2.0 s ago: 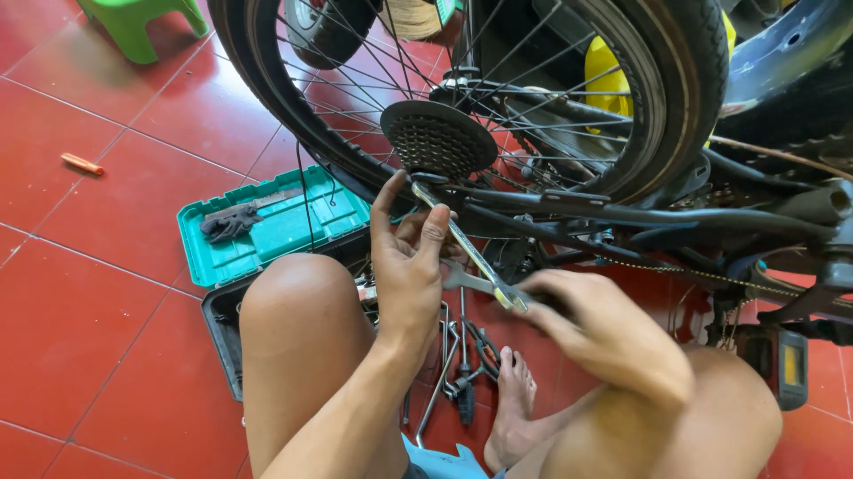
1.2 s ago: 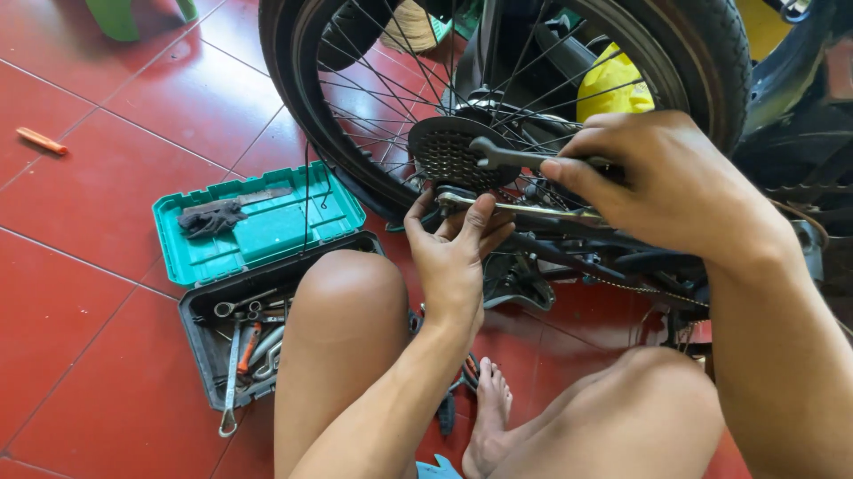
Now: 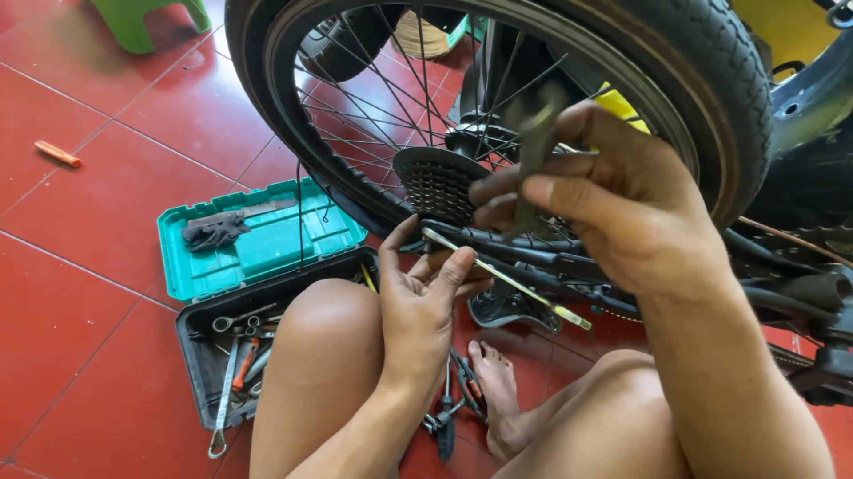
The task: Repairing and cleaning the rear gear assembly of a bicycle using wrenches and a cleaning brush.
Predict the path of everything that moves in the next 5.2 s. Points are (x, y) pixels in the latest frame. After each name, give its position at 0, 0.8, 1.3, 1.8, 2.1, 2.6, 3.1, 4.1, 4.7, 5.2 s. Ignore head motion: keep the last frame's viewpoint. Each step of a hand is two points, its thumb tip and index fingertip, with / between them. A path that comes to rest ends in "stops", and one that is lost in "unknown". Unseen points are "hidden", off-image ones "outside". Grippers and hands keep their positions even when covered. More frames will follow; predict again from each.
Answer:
shiny silver open-end wrench: (504, 277) (506, 274) (505, 279) (506, 271) (505, 271) (503, 263) (503, 252) (506, 252) (485, 246) (506, 250)
dark grey open-end wrench: (533, 162) (548, 170) (491, 231) (492, 237) (488, 240) (490, 248) (485, 246) (478, 225) (428, 209) (480, 227)
right hand: (535, 184)/(538, 154) (547, 191)/(535, 158) (504, 246)/(485, 224) (508, 260)/(490, 242) (493, 263)/(488, 248) (502, 264)/(468, 249) (537, 260)/(503, 259) (518, 191)/(516, 208) (404, 164)/(417, 164) (518, 201)/(524, 203)

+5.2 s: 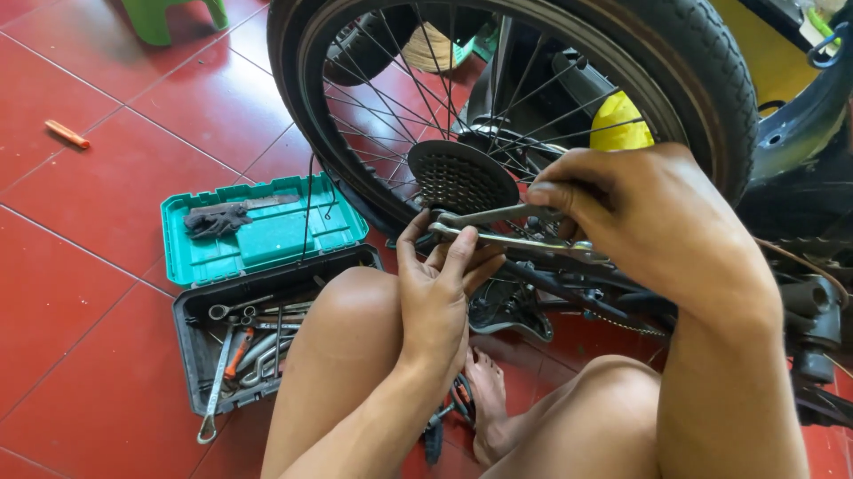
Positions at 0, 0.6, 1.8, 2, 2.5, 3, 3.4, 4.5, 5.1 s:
shiny silver open-end wrench: (514, 242) (495, 284) (514, 251) (509, 249) (501, 218) (501, 240) (377, 330) (275, 315) (299, 323)
dark grey open-end wrench: (496, 214) (488, 221) (569, 221) (551, 215) (570, 127) (544, 190) (436, 296) (453, 363) hidden
left hand: (465, 233)/(436, 216) (455, 250)/(433, 228) (465, 233)/(436, 228) (461, 232)/(437, 230) (444, 239)/(438, 234) (446, 223)/(446, 228) (386, 282)/(393, 297) (301, 319)/(296, 323) (430, 388)/(424, 373)
right hand: (534, 191)/(537, 195) (502, 233)/(500, 215) (590, 244)/(598, 233) (567, 244)/(570, 229) (583, 157)/(596, 151) (567, 217)/(565, 206) (465, 306)/(465, 304) (466, 360)/(461, 371) (463, 376)/(466, 370)

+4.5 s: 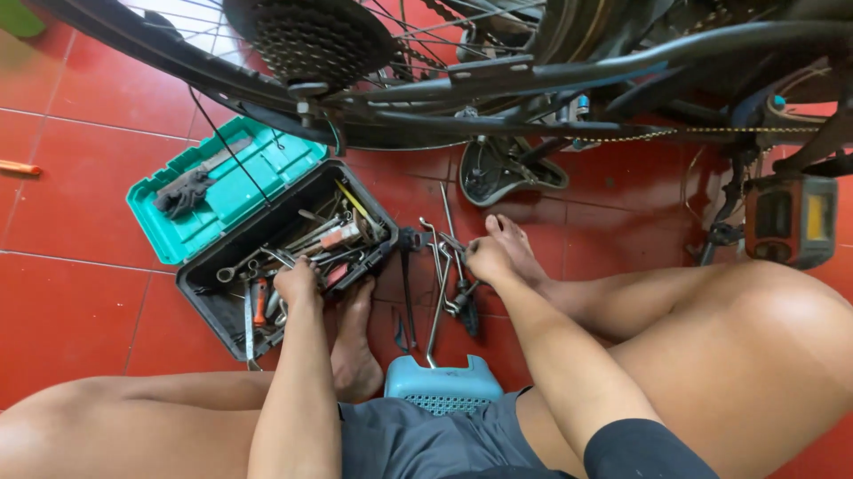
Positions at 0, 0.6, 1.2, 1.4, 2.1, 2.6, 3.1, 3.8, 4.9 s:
shiny silver open-end wrench: (283, 258) (300, 258) stops
long offset ring wrench: (439, 306) (439, 306) (430, 276) (431, 274) (431, 277) (438, 267) (439, 246) (435, 275) (434, 290)
Y-shaped socket wrench: (461, 277) (466, 263) (485, 249) (485, 245) (488, 272) (492, 273) (486, 271) (478, 268) (494, 261)
left hand: (306, 254)/(305, 258) (441, 277)/(433, 265) (428, 284)/(415, 290) (424, 282)/(415, 288) (421, 279)/(409, 264) (475, 271)/(465, 251) (466, 285)/(466, 259) (427, 255)/(416, 254) (409, 252)/(404, 250)
right hand: (468, 240)/(469, 251) (482, 253)/(485, 246) (495, 245)/(501, 237) (493, 238)/(500, 229) (495, 289)/(494, 272) (495, 291)/(496, 276) (474, 287)/(473, 271) (479, 274)/(491, 253) (433, 289)/(438, 269)

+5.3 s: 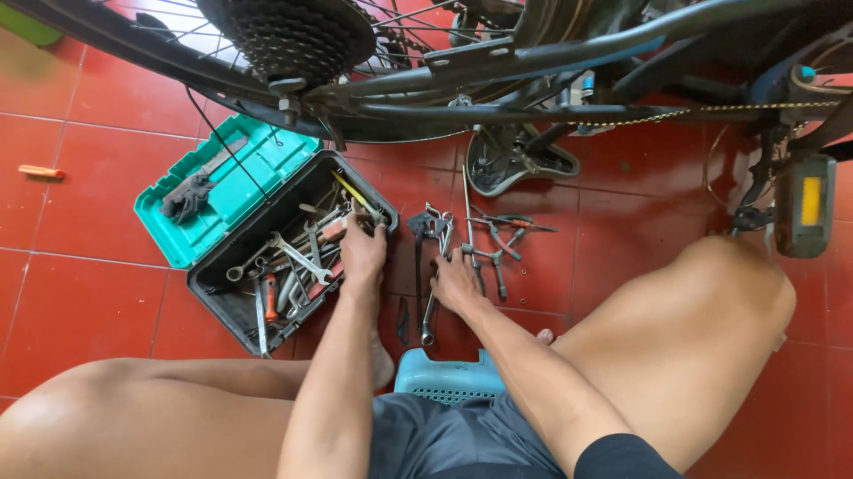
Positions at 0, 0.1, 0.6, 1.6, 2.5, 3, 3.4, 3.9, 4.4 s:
yellow-handled brush: (357, 197) (358, 196) (357, 208) (420, 177) (395, 186) (372, 189) (372, 195) (398, 156) (409, 169)
left hand: (377, 222)/(367, 217) (381, 219)/(370, 217) (348, 221)/(352, 222) (271, 126)/(271, 88) (298, 106)/(285, 79) (299, 108)/(287, 79) (297, 102)/(287, 76) (297, 107)/(287, 77) (297, 113)/(285, 86)
right hand: (432, 281)/(437, 265) (433, 283)/(437, 265) (413, 229)/(418, 219) (385, 189)/(378, 152) (361, 173)/(358, 146) (353, 187)/(349, 166) (358, 195)/(357, 176) (389, 152)/(381, 126) (387, 166)/(371, 181)

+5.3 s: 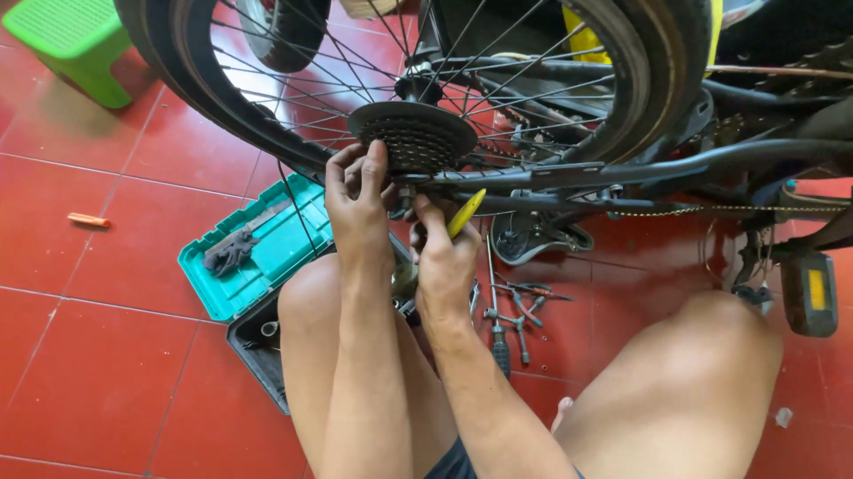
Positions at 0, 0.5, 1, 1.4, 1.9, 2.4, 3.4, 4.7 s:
left hand: (381, 143)/(366, 145) (376, 143)/(363, 145) (376, 144)/(363, 145) (377, 145)/(364, 146) (377, 144)/(363, 145) (376, 143)/(362, 145) (370, 153)/(384, 165) (373, 146)/(366, 157)

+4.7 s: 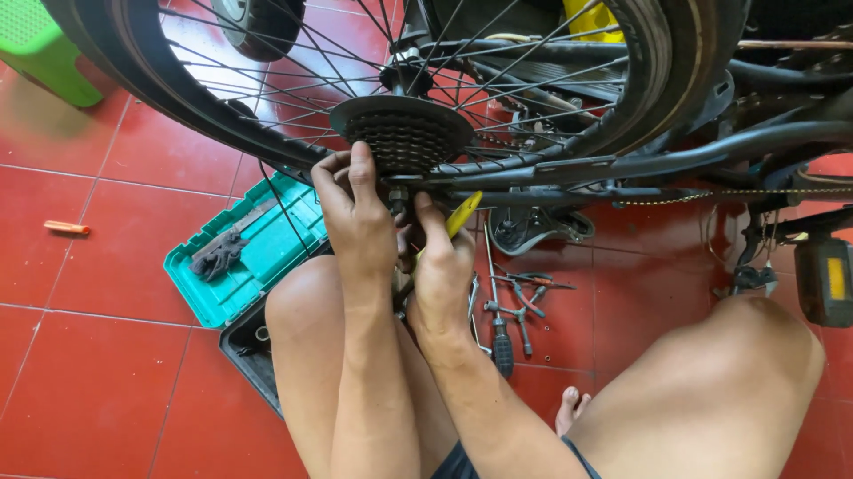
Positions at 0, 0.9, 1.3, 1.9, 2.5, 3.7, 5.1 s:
yellow-handled brush: (444, 236) (445, 234) (442, 234) (442, 235) (457, 285) (512, 134) (515, 216)
left hand: (357, 146)/(351, 157) (382, 148)/(333, 139) (402, 149)/(337, 133) (380, 147)/(335, 140) (389, 150)/(350, 144) (351, 101)/(341, 118) (360, 148)/(336, 132)
right hand: (419, 196)/(397, 221) (412, 198)/(404, 213) (410, 189)/(404, 202) (412, 191)/(403, 206) (448, 295)/(456, 286) (516, 144)/(505, 137) (527, 227)/(522, 202)

